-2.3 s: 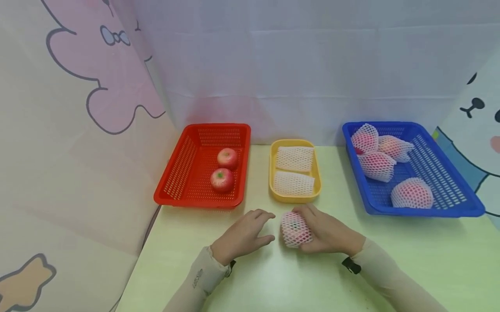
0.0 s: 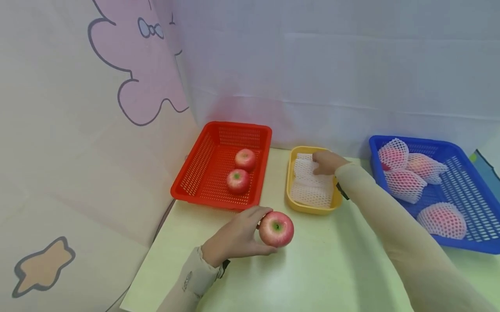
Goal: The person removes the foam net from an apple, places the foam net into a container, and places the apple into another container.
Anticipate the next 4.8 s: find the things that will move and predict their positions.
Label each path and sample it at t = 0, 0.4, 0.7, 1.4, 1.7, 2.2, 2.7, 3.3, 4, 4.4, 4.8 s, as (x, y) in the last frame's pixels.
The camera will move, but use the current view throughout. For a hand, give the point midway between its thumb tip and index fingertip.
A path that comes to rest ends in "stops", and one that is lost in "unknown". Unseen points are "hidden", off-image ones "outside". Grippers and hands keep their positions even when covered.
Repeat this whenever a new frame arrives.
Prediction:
red-yellow apple: (277, 230) (275, 227) (272, 219) (242, 158) (231, 142) (229, 149) stops
left hand: (275, 231) (274, 229) (271, 221) (240, 159) (229, 142) (226, 146) (226, 148) (250, 183) (308, 209) (348, 224) (369, 238)
right hand: (312, 169) (314, 165) (325, 166) (348, 199) (346, 209) (349, 222) (349, 218) (353, 218) (389, 204) (440, 203) (437, 218)

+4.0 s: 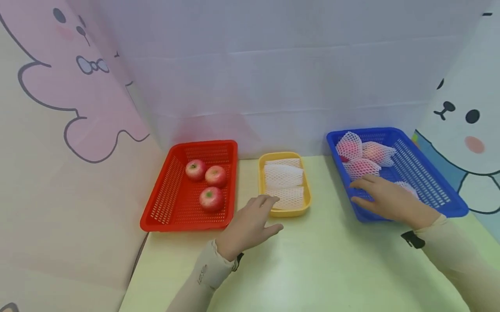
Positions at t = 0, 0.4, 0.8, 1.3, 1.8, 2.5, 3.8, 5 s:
deep pink apple: (405, 190) (405, 190) (401, 197) (397, 194) (394, 184) (348, 202) (294, 251) (292, 248)
white foam net: (405, 189) (405, 189) (399, 197) (394, 194) (393, 184) (345, 202) (292, 252) (289, 248)
left hand: (279, 213) (317, 220) (338, 229) (340, 231) (329, 229) (290, 221) (262, 227) (262, 231)
right hand: (351, 194) (393, 185) (394, 198) (389, 193) (384, 183) (336, 204) (290, 252) (292, 245)

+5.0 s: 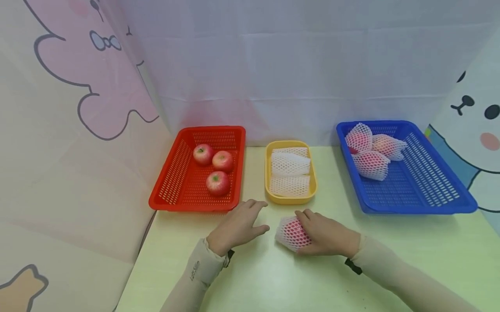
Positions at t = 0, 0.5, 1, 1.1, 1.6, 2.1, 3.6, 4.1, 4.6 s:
deep pink apple: (296, 234) (295, 231) (303, 219) (303, 218) (296, 215) (289, 212) (258, 212) (252, 212) (250, 212)
white foam net: (293, 234) (292, 232) (300, 219) (299, 218) (294, 217) (291, 216) (290, 157) (285, 146) (285, 153)
left hand: (267, 217) (267, 217) (273, 216) (276, 216) (287, 219) (284, 218) (255, 218) (250, 219) (247, 218)
right hand: (295, 233) (294, 231) (299, 218) (299, 217) (292, 215) (293, 211) (305, 151) (296, 144) (295, 158)

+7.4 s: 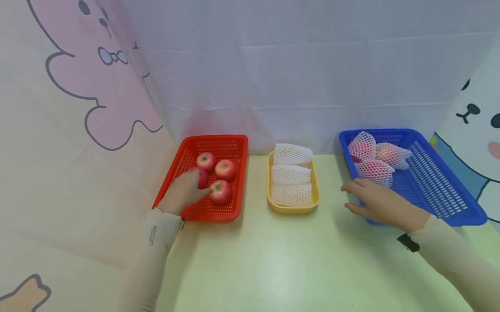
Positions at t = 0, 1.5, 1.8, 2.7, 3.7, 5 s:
deep pink apple: (376, 172) (375, 173) (373, 170) (381, 169) (320, 213) (300, 234)
white foam net: (377, 173) (375, 174) (373, 172) (378, 170) (315, 214) (296, 235)
left hand: (208, 186) (341, 208) (344, 211) (331, 211) (255, 219) (259, 225)
right hand: (342, 200) (376, 165) (371, 170) (380, 170) (317, 213) (298, 233)

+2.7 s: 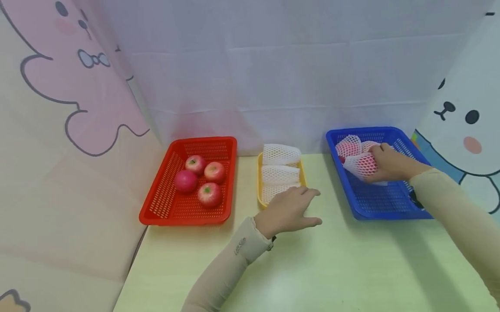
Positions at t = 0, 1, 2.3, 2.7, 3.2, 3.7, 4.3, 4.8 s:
deep pink apple: (366, 166) (307, 210) (289, 231) (288, 233) (287, 235) (293, 225) (297, 219) (291, 218)
white foam net: (362, 166) (303, 210) (285, 233) (284, 235) (284, 236) (289, 226) (292, 220) (288, 220)
left hand: (319, 209) (244, 219) (249, 225) (250, 227) (250, 229) (251, 229) (266, 225) (275, 224)
right hand: (365, 167) (306, 210) (288, 232) (287, 232) (288, 235) (292, 226) (295, 220) (289, 219)

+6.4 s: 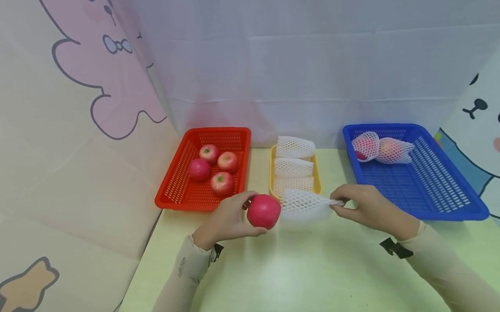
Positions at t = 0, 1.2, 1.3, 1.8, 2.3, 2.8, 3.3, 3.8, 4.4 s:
deep pink apple: (264, 211) (249, 214) (248, 213) (251, 212) (238, 197) (208, 168) (203, 175) (197, 190) hidden
white foam net: (304, 205) (294, 179) stops
left hand: (265, 215) (249, 216) (248, 216) (251, 215) (238, 200) (208, 173) (202, 183) (196, 194) (213, 194)
right hand: (329, 206) (307, 173) (311, 171) (328, 198) (331, 204) (332, 208) (332, 212) stops

